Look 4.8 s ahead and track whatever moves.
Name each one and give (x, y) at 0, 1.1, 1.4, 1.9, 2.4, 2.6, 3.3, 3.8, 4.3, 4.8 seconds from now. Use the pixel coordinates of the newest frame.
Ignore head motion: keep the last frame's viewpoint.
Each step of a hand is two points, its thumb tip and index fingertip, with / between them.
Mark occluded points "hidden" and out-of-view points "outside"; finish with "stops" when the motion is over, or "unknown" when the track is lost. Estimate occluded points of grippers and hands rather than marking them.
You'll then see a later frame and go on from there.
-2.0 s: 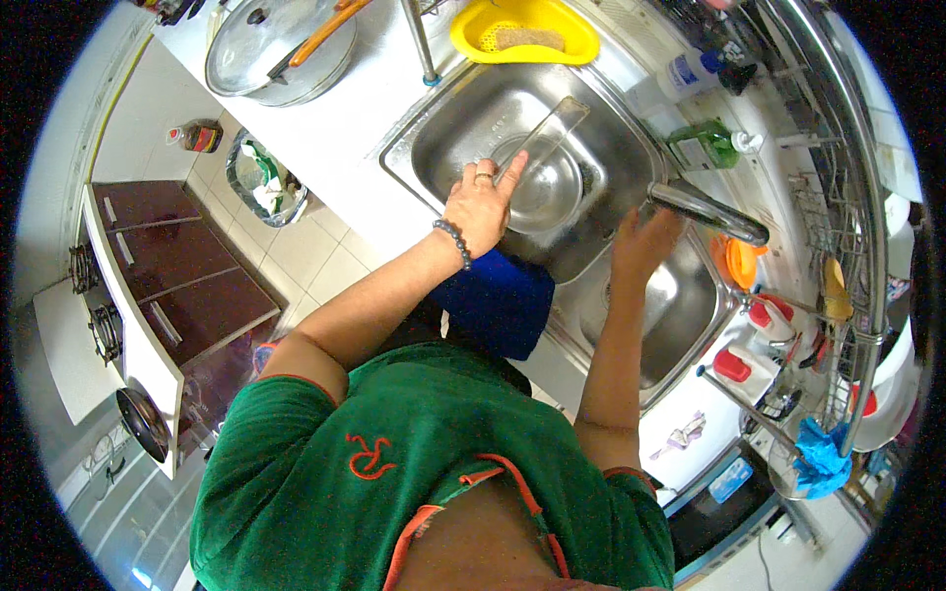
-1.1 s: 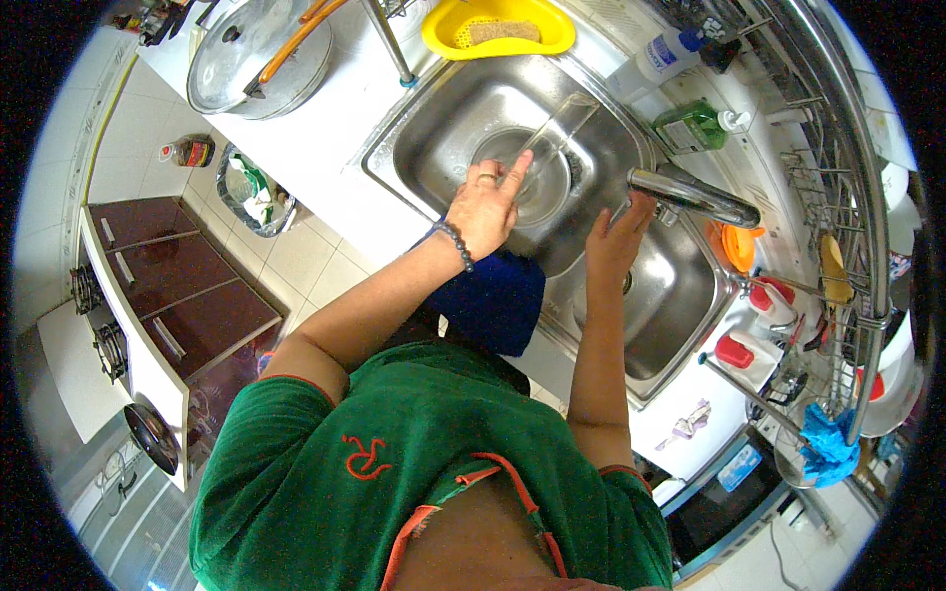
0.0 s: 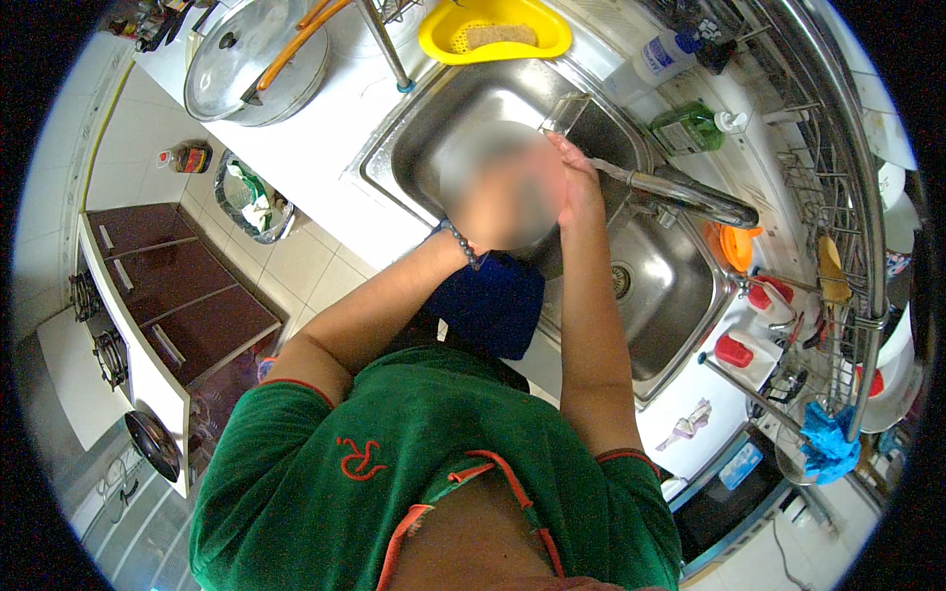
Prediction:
clear plastic tray: (528, 171) (484, 159) (451, 166) (459, 155) (508, 182) (505, 186) (510, 189) (506, 177) (509, 182) (487, 176)
tan loofah sponge: (501, 35) (501, 35) (498, 34) (526, 21) (551, 104) (528, 134) (552, 151) (518, 186) (538, 169) (552, 185)
left hand: (535, 210)/(540, 148) (495, 182)/(494, 132) (472, 182)/(465, 133) (477, 174)/(465, 130) (510, 199)/(504, 153) (514, 202)/(504, 156) (521, 203)/(509, 160) (523, 187)/(513, 145) (522, 194)/(511, 154) (503, 187)/(490, 151)
right hand: (552, 146)/(551, 140) (563, 130)/(561, 142) (512, 31)/(527, 25) (523, 36)/(547, 31) (547, 120)/(551, 120) (539, 135)/(544, 136) (570, 136)/(561, 131) (530, 162)/(518, 157) (554, 143)/(541, 138) (561, 162)/(555, 159)

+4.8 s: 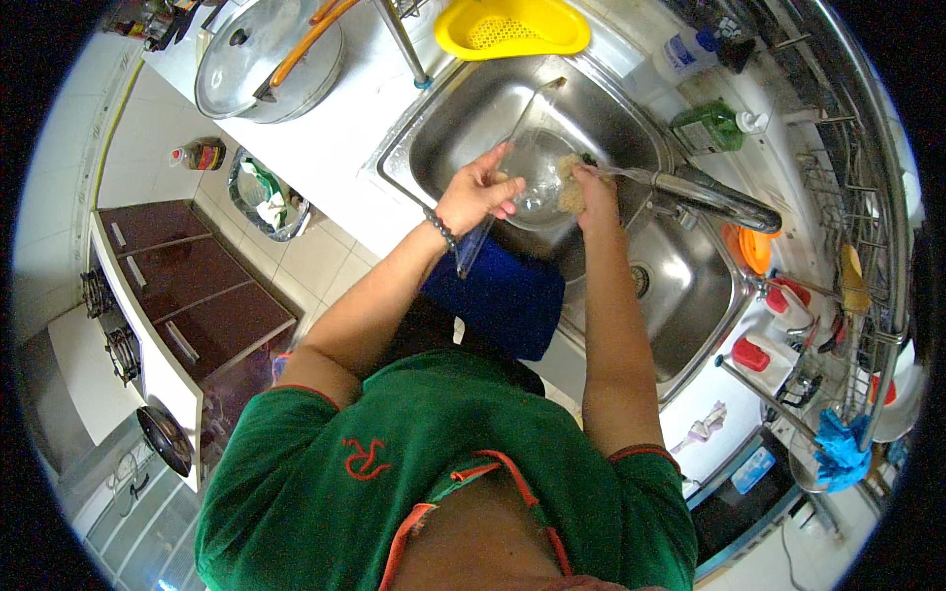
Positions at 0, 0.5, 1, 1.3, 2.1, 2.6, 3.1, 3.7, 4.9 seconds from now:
clear plastic tray: (506, 174) (496, 178) (503, 171) (521, 177) (519, 192) (515, 191) (498, 170) (496, 174) (507, 180)
tan loofah sponge: (571, 183) (582, 158) (543, 165) (537, 161) (556, 119) (537, 156) (534, 187) stops
left hand: (522, 186)/(508, 149) (513, 189)/(499, 151) (520, 187)/(501, 139) (531, 196)/(514, 141) (533, 212)/(513, 163) (530, 197)/(514, 153) (511, 179)/(496, 135) (517, 185)/(503, 148) (522, 186)/(508, 152)
right hand: (579, 160)/(573, 156) (589, 154)/(586, 135) (547, 172)/(545, 156) (540, 165)/(539, 157) (561, 109)/(563, 111) (529, 159)/(540, 154) (564, 180)/(574, 176) (588, 175)/(598, 179) (592, 169)/(605, 150)

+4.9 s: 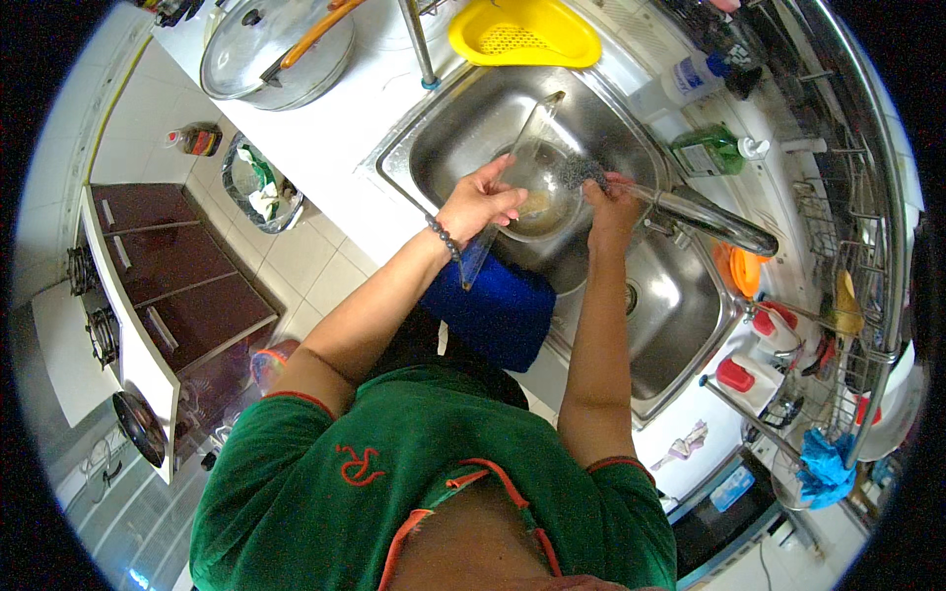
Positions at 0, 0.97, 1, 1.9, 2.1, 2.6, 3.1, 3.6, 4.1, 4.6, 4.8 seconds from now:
clear plastic tray: (507, 188) (522, 187) (524, 188) (523, 197) (523, 193) (518, 185) (524, 201) (523, 206) (518, 197) (525, 199) (546, 204)
steel wool scrubber: (581, 173) (544, 163) (544, 164) (550, 173) (531, 181) (526, 178) (554, 166) (551, 170) (524, 189) (584, 183) (592, 197)
left hand: (522, 195)/(510, 160) (533, 203)/(521, 149) (534, 204)/(523, 149) (533, 213)/(522, 164) (535, 203)/(522, 155) (530, 194)/(514, 148) (534, 208)/(524, 162) (528, 221)/(521, 170) (525, 208)/(515, 160) (531, 213)/(521, 164) (552, 222)/(546, 171)
right hand: (591, 184)/(606, 167) (569, 159)/(569, 157) (570, 159)/(571, 157) (555, 150)/(550, 152) (541, 167)/(540, 167) (537, 164)/(535, 165) (572, 134)/(560, 139) (566, 145)/(562, 146) (529, 168)/(529, 164) (613, 173)/(604, 170) (618, 191)/(615, 188)

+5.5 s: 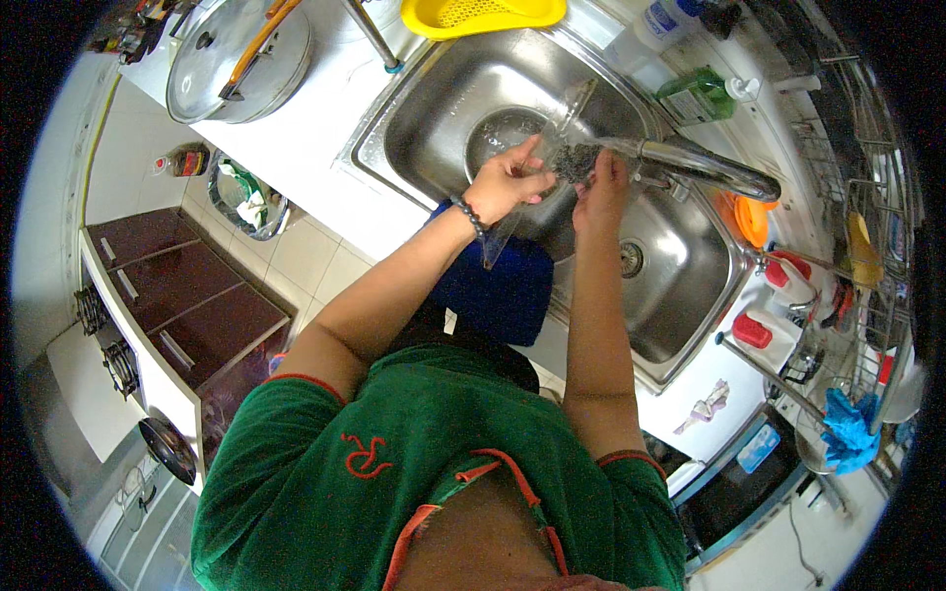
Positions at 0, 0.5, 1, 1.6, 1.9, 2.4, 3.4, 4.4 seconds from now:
clear plastic tray: (538, 171) (534, 170) (539, 183) (542, 186) (534, 182) (537, 182) (531, 140) (530, 145)
steel wool scrubber: (576, 161) (573, 159) (570, 158) (577, 146) (561, 161) (560, 160) (577, 154) (549, 140)
left hand: (549, 177)/(535, 139) (542, 169)/(539, 136) (547, 183)/(543, 147) (546, 188)/(543, 153) (541, 182)/(537, 151) (546, 181)/(538, 147) (529, 154)/(527, 112) (539, 153)/(532, 116)
right hand: (607, 150)/(598, 152) (572, 145)/(577, 144) (569, 135)/(576, 127) (576, 124)/(575, 130) (562, 131)/(567, 135) (569, 129)/(570, 134) (597, 133)/(587, 130) (548, 116)/(550, 116)

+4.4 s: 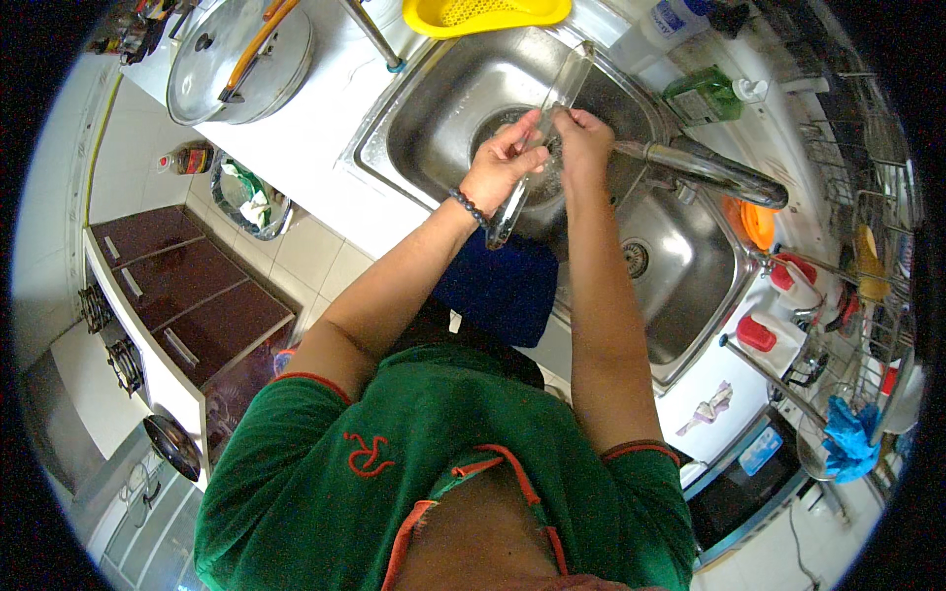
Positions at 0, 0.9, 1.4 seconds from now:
clear plastic tray: (535, 145) (517, 140) (506, 151)
steel wool scrubber: (554, 140) (572, 162) (556, 166)
left hand: (545, 154)/(537, 115) (515, 140)/(516, 113) (518, 130)/(527, 143)
right hand: (554, 115)/(556, 115) (587, 146)/(575, 139) (547, 172)/(561, 166)

